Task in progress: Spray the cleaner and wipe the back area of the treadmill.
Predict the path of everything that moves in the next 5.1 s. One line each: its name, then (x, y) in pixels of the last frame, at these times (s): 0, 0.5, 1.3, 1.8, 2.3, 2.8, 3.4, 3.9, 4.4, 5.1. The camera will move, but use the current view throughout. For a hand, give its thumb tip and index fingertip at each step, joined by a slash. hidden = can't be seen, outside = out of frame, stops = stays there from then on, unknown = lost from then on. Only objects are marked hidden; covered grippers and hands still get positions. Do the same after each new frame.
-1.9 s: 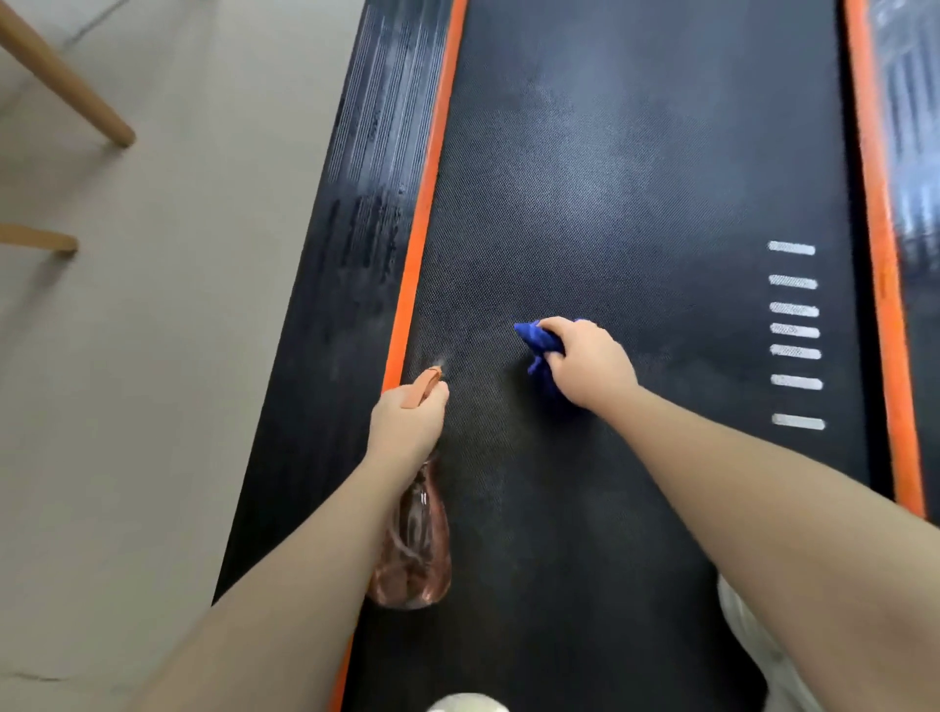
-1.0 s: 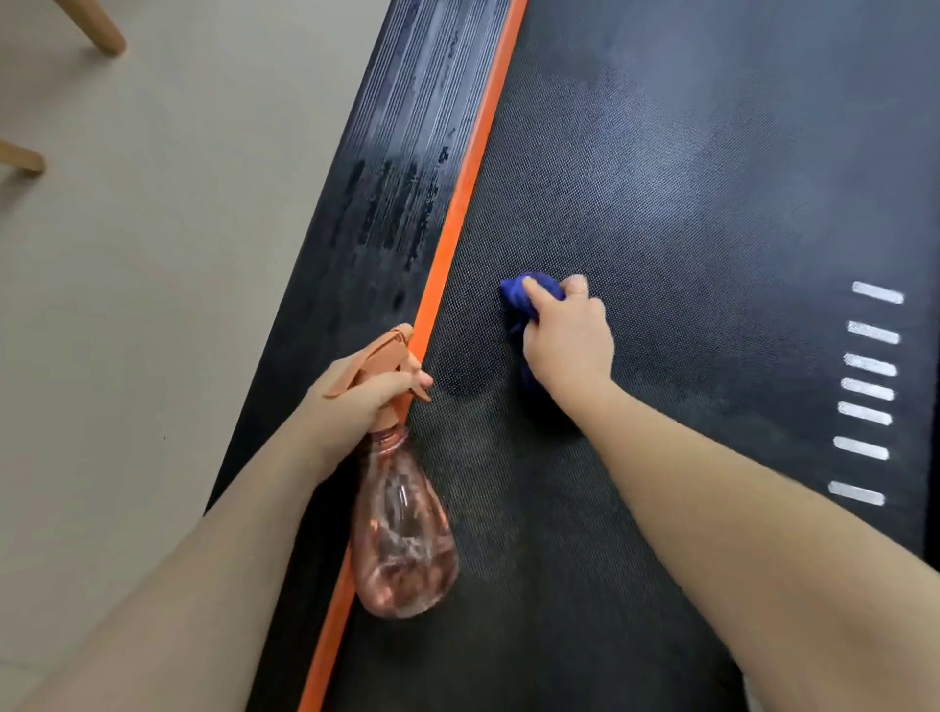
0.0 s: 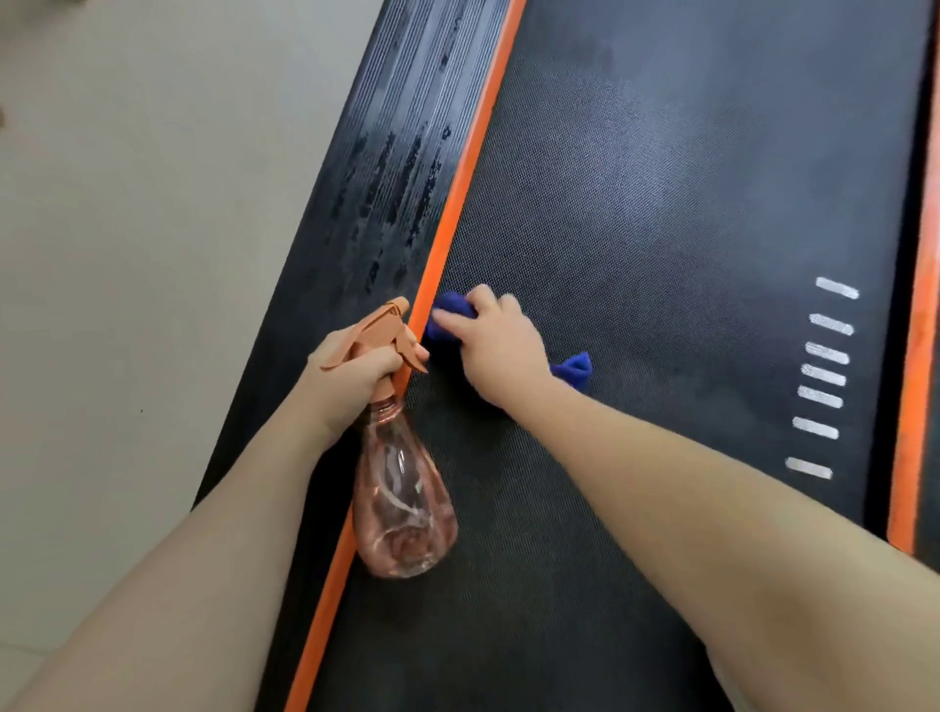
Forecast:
pink translucent spray bottle: (399, 470) (397, 467) (442, 486) (445, 487) (465, 489) (466, 497) (514, 528) (547, 547) (608, 604) (602, 561)
blue cleaning cloth: (467, 323) (457, 332) (531, 385) (570, 399) (622, 397) (613, 403) (727, 409) (732, 433) (877, 510) (760, 453)
left hand: (399, 359)/(432, 334) (401, 356)/(423, 328) (485, 363)/(488, 351) (494, 365)/(492, 360) (525, 376)/(524, 369) (542, 393)/(543, 383) (612, 446)/(611, 439) (646, 471)/(640, 458) (713, 513)/(690, 506) (696, 447)/(686, 440)
right hand: (460, 340)/(433, 311) (450, 345)/(426, 336) (545, 427)/(515, 389) (585, 441)/(557, 395) (640, 435)/(605, 388) (642, 439)/(604, 397) (734, 411)/(737, 362) (743, 431)/(741, 385) (894, 512)/(882, 459) (783, 450)/(777, 405)

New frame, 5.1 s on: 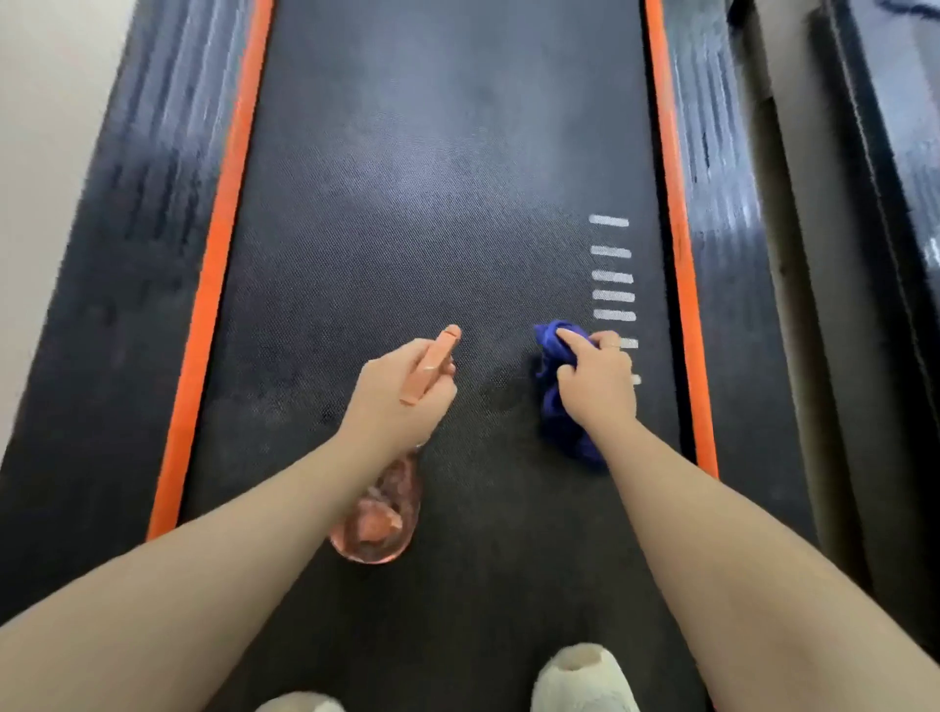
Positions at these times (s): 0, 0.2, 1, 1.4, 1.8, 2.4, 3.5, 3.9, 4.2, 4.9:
pink translucent spray bottle: (386, 492) (391, 477) (383, 467) (370, 464) (385, 471) (403, 487) (417, 503) (435, 503) (498, 480) (514, 466)
blue cleaning cloth: (558, 370) (548, 347) (458, 303) (406, 387) (499, 294) (529, 321) (493, 457) (626, 381) (611, 375) (640, 330)
left hand: (446, 368)/(448, 366) (430, 353)/(432, 348) (395, 363)/(407, 346) (349, 370)/(362, 322) (402, 370)/(416, 342) (421, 400)/(443, 363) (451, 412)/(462, 380) (489, 408)/(492, 384) (532, 388)/(543, 364) (549, 381)/(553, 358)
right hand: (572, 361)/(562, 325) (531, 356)/(547, 323) (466, 316)/(454, 285) (410, 430)/(375, 402) (498, 324)/(493, 287) (539, 348)/(523, 309) (498, 501)/(465, 460) (635, 412)/(625, 369) (635, 400)/(618, 365) (656, 348)/(648, 337)

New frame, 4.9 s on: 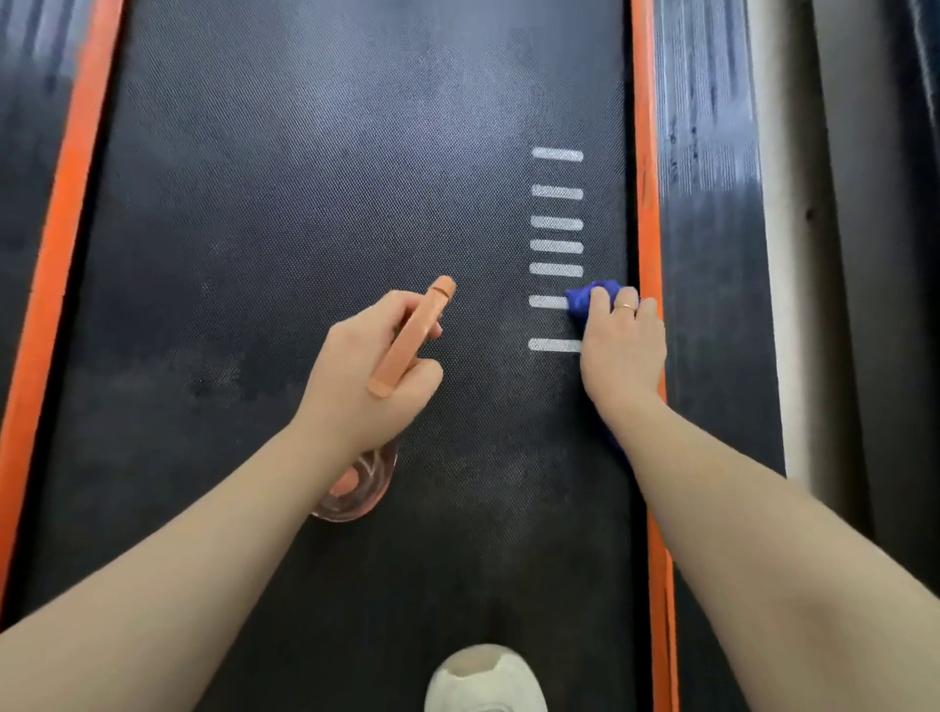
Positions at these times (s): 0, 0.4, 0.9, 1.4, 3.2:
pink translucent spray bottle: (364, 467) (337, 486) (191, 558) (93, 695) outside
blue cleaning cloth: (595, 301) (450, 399) (401, 408) (376, 366) (149, 448)
left hand: (419, 362)/(435, 333) (394, 381)/(413, 349) (229, 426)/(253, 396) (137, 509)/(136, 528) outside
right hand: (611, 323)/(608, 310) (446, 432)/(445, 406) (407, 455)/(383, 409) (382, 377)/(373, 335) (151, 469)/(111, 442)

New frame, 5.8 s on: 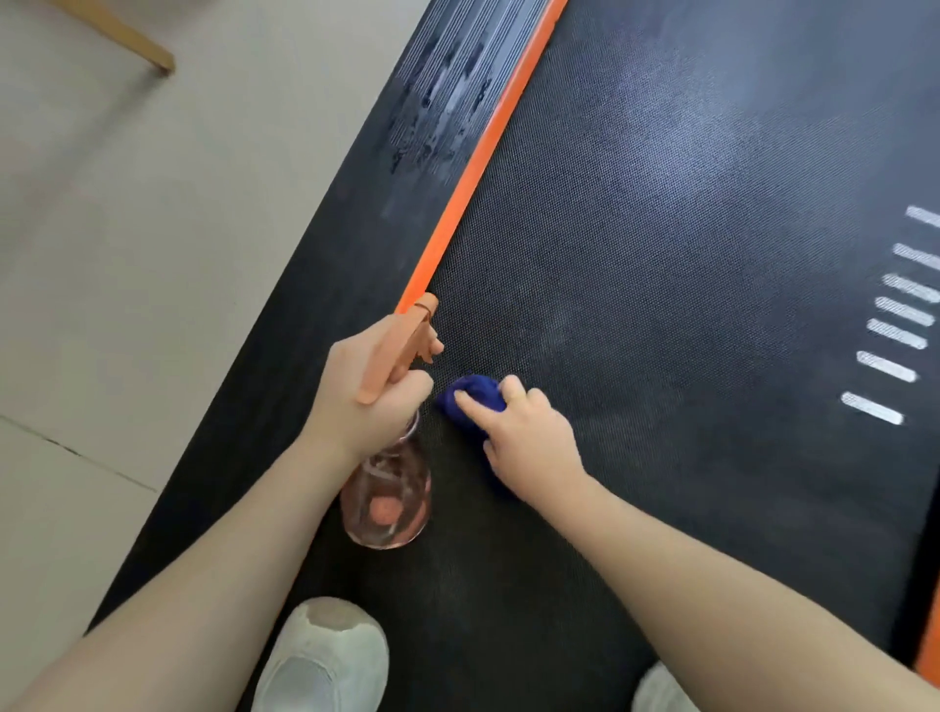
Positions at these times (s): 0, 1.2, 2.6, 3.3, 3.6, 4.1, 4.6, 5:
pink translucent spray bottle: (391, 470) (516, 467) (543, 583) (739, 560) (745, 575) (730, 560) (728, 550) (595, 555)
blue cleaning cloth: (474, 402) (653, 430) (884, 506) (814, 513) (872, 484) (836, 486) (791, 482) (751, 430)
left hand: (413, 375)/(438, 346) (613, 417)/(647, 369) (674, 504)/(657, 502) (855, 495)/(863, 476) (863, 519)/(875, 501) (842, 494)/(845, 473) (829, 475)/(838, 459) (678, 471)/(686, 460)
right hand: (486, 427)/(464, 378) (674, 483)/(654, 415) (880, 542)/(903, 481) (833, 572)/(805, 516) (886, 523)/(878, 462) (844, 521)/(844, 465) (794, 512)/(788, 461) (751, 464)/(750, 417)

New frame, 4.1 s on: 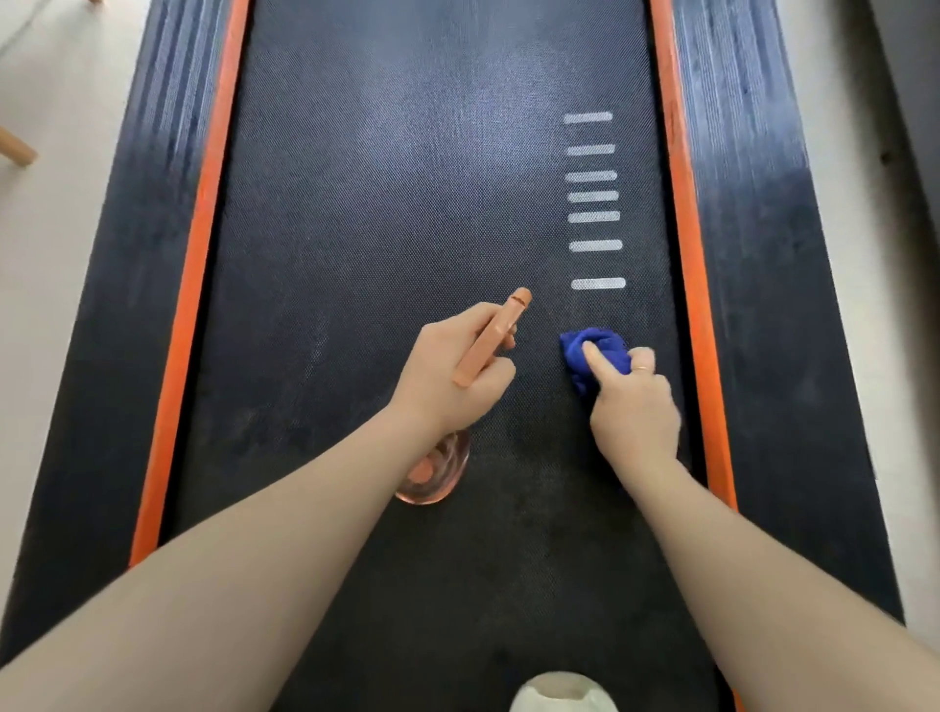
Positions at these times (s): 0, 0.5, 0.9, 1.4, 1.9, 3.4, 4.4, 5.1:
pink translucent spray bottle: (438, 458) (433, 451) (336, 506) (296, 548) (222, 595) (161, 597) (171, 650) (285, 700)
blue cleaning cloth: (592, 360) (549, 373) (509, 346) (445, 409) (396, 457) (261, 424) (251, 405) (516, 431)
left hand: (497, 363)/(509, 345) (484, 352)/(498, 337) (389, 405)/(406, 394) (338, 432)/(353, 416) (271, 465)/(281, 455) (125, 493)/(142, 470) (167, 533)/(121, 469) (355, 552)/(343, 564)
right hand: (608, 385)/(591, 339) (559, 396)/(541, 356) (519, 373)/(506, 335) (464, 441)/(435, 404) (413, 487)/(374, 453) (281, 426)/(254, 408) (269, 420)/(247, 390) (525, 429)/(499, 400)

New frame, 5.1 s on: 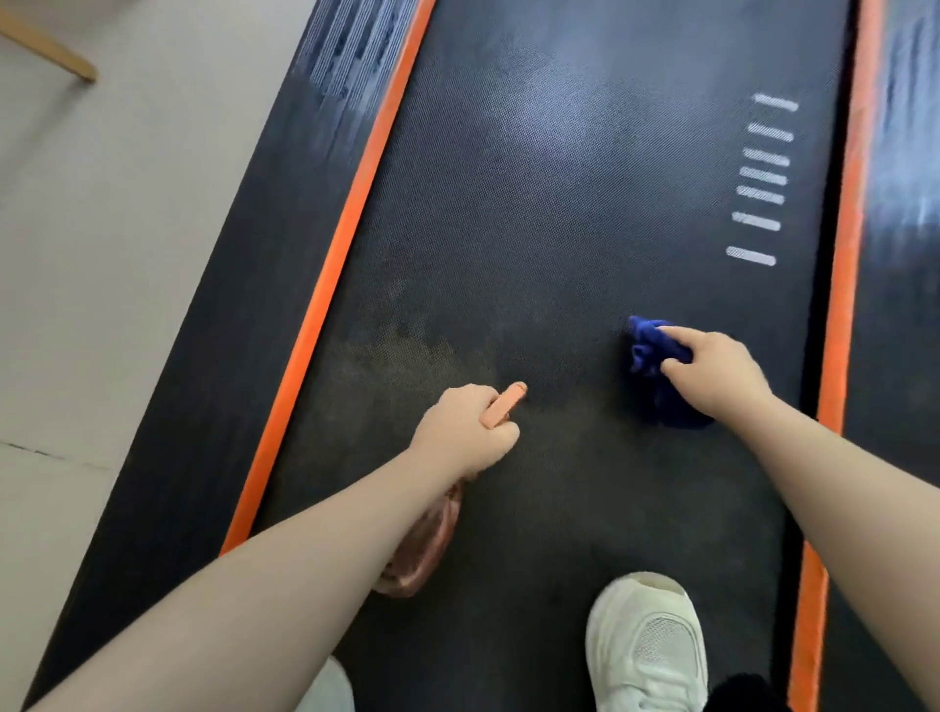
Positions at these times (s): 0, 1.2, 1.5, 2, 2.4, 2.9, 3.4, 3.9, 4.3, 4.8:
pink translucent spray bottle: (429, 529) (300, 426) (296, 419) (280, 414) (280, 417) (291, 419) (315, 425) (351, 414) (372, 409) (396, 443)
blue cleaning cloth: (656, 364) (386, 345) (363, 351) (344, 327) (358, 381) (393, 398) (413, 407) (453, 383) (466, 420) (515, 420)
left hand: (507, 424)/(495, 431) (309, 327)/(329, 308) (292, 314)/(311, 303) (259, 324)/(279, 308) (260, 326)/(280, 310) (290, 326)/(310, 311) (351, 328)/(369, 315) (412, 336)/(433, 322) (446, 342)/(472, 331) (492, 375)/(520, 359)
right hand: (671, 363)/(644, 334) (408, 348)/(374, 330) (383, 361)/(342, 338) (357, 338)/(324, 316) (368, 401)/(334, 390) (416, 407)/(382, 390) (429, 409)/(393, 389) (476, 394)/(444, 363) (489, 427)/(454, 392) (522, 446)/(504, 393)

